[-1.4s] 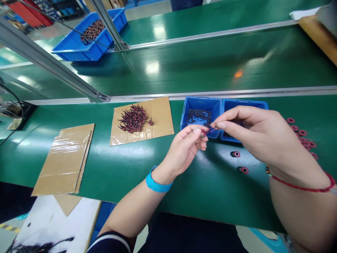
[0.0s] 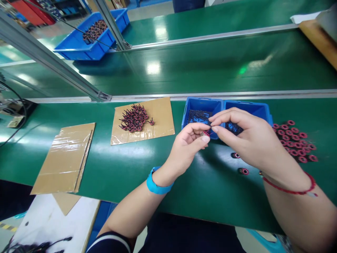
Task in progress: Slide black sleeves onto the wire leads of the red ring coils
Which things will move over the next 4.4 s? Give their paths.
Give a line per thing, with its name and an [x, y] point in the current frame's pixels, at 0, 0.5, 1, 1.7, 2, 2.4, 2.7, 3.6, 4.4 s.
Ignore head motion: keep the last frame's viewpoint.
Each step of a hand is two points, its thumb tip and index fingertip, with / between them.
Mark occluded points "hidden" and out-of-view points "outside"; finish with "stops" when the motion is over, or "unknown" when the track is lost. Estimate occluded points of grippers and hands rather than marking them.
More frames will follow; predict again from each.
left hand: [210, 136]/[208, 129] [201, 129]/[202, 123] [205, 132]/[200, 127] [203, 130]/[205, 126] [206, 133]/[207, 127] [206, 137]/[210, 130] [205, 136]/[210, 130] [207, 136]/[210, 125] [208, 137]/[207, 132]
right hand: [215, 127]/[212, 128] [210, 131]/[196, 128] [208, 127]/[208, 131] [214, 126]/[209, 125] [212, 127]/[210, 128] [217, 127]/[215, 132] [216, 127]/[215, 130] [217, 126]/[212, 128] [213, 129]/[212, 132]

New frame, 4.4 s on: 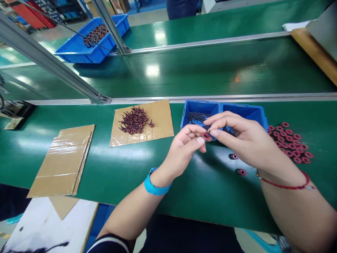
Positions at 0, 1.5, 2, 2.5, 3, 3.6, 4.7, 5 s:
red ring coil with wire leads: [206, 137] [195, 135] [199, 139] [199, 141] [196, 138] [192, 139] stops
short black sleeves: [209, 130] [207, 117] [219, 123] [216, 127] [212, 131] [206, 135] [203, 135] [223, 127]
left hand: [206, 139]/[205, 134] [194, 133]/[195, 131] [199, 140]/[200, 137] [199, 141]/[200, 139] [198, 142]/[199, 133] [195, 143]/[191, 136] stops
right hand: [211, 131]/[210, 134] [205, 117]/[204, 122] [215, 125]/[213, 123] [212, 130]/[209, 128] [204, 142]/[200, 151] [215, 136]/[209, 131] [215, 142]/[202, 136] [226, 129]/[216, 121]

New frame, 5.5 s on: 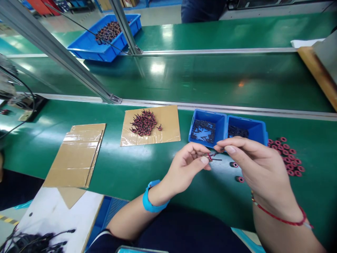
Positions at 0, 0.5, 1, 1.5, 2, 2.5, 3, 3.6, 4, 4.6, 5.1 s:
red ring coil with wire leads: [207, 158] [197, 154] [146, 142] hidden hidden hidden hidden hidden hidden hidden hidden
red ring coil with wire leads: [234, 164] [234, 164] [234, 164] [234, 164] [234, 164] [234, 164] [222, 156] [213, 162] [214, 167] stops
short black sleeves: hidden hidden hidden hidden hidden hidden hidden [230, 156] [225, 163] [227, 163] [222, 161]
left hand: [212, 157]/[210, 155] [198, 156]/[200, 146] [149, 143]/[150, 140] [160, 144]/[157, 137] [171, 141]/[168, 132] [231, 176]/[233, 162] [227, 159]/[224, 154] [219, 167]/[216, 162] [222, 173]/[221, 167] stops
right hand: [223, 147]/[217, 144] [238, 133]/[232, 125] [230, 137]/[229, 138] [229, 138]/[228, 138] [230, 136]/[227, 137] [232, 134]/[227, 135] [231, 158]/[225, 160] [233, 155]/[233, 156] [229, 157]/[229, 159] [232, 157]/[232, 159] [224, 162]/[225, 165]

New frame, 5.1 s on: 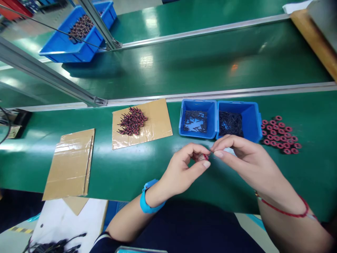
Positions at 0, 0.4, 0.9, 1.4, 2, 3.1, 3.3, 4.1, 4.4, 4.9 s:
red ring coil with wire leads: [204, 157] [199, 154] [198, 154] [194, 152] [191, 151] [181, 150] [174, 152] [173, 152] [176, 152] [185, 148]
short black sleeves: [212, 152] [208, 149] [205, 149] hidden hidden hidden hidden hidden hidden hidden
short black sleeves: hidden hidden hidden hidden hidden hidden hidden [190, 122] [193, 119] [199, 119]
left hand: [210, 162]/[209, 156] [206, 159]/[207, 153] [205, 158]/[206, 152] [201, 155]/[198, 148] [197, 155]/[190, 142] [182, 151]/[184, 146] [175, 152]/[176, 148] [174, 152]/[174, 148] [177, 151]/[177, 146] [186, 149]/[186, 144]
right hand: [214, 153]/[215, 155] [218, 151]/[215, 146] [209, 151]/[207, 152] [210, 152]/[203, 145] [209, 149]/[208, 147] [197, 126]/[194, 125] [194, 126]/[193, 126] [193, 123]/[192, 125] [195, 120]/[189, 115] [196, 120]/[199, 121]

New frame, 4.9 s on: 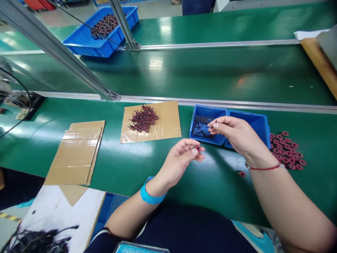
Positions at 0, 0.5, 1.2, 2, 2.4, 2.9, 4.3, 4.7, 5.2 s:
red ring coil with wire leads: [198, 149] [204, 152] [201, 151] [202, 151] [201, 151] [205, 157] [204, 156] [202, 159] [158, 140]
short black sleeves: [213, 124] [218, 141] [213, 141] [214, 148] [208, 152] [216, 147] [210, 153] [208, 156] hidden
left hand: [200, 150]/[199, 146] [205, 151]/[208, 149] [203, 152]/[203, 148] [203, 151]/[201, 148] [201, 151]/[203, 148] [203, 153]/[207, 155] [202, 154]/[205, 154] [204, 157]/[205, 154] [163, 140]/[164, 136]
right hand: [211, 125]/[212, 125] [215, 140]/[214, 142] [216, 142]/[212, 140] [217, 148]/[210, 145] [209, 152]/[206, 159] [217, 144]/[214, 145] [212, 156]/[208, 154] [211, 159]/[205, 156] [235, 135]/[235, 129]

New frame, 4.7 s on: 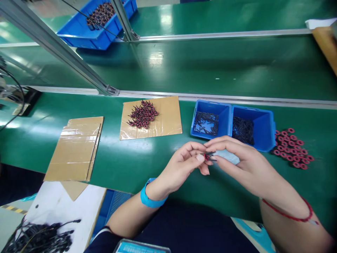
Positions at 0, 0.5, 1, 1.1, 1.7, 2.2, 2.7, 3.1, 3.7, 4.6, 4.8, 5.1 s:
red ring coil with wire leads: [204, 157] [158, 136] [144, 124] [144, 124] hidden hidden hidden hidden hidden hidden hidden hidden
red ring coil with wire leads: [244, 171] [244, 171] [244, 171] [244, 171] [244, 171] [226, 152] [216, 152] [213, 156] stops
short black sleeves: hidden hidden hidden hidden hidden [230, 149] [224, 150] [229, 155] [227, 156] [222, 155] stops
left hand: [206, 155]/[207, 151] [164, 137]/[164, 133] [148, 126]/[143, 123] [147, 126]/[140, 121] [232, 180]/[232, 167] [237, 159]/[230, 151] [224, 160]/[221, 153] [224, 164]/[216, 157] [224, 164]/[217, 159] [224, 164]/[220, 158] stops
right hand: [214, 157]/[207, 154] [239, 132]/[238, 125] [238, 135]/[238, 129] [237, 134]/[237, 129] [237, 127]/[232, 128] [234, 147]/[231, 151] [227, 150]/[226, 153] [236, 154]/[237, 156] [234, 156]/[235, 157] [226, 156]/[226, 157] stops

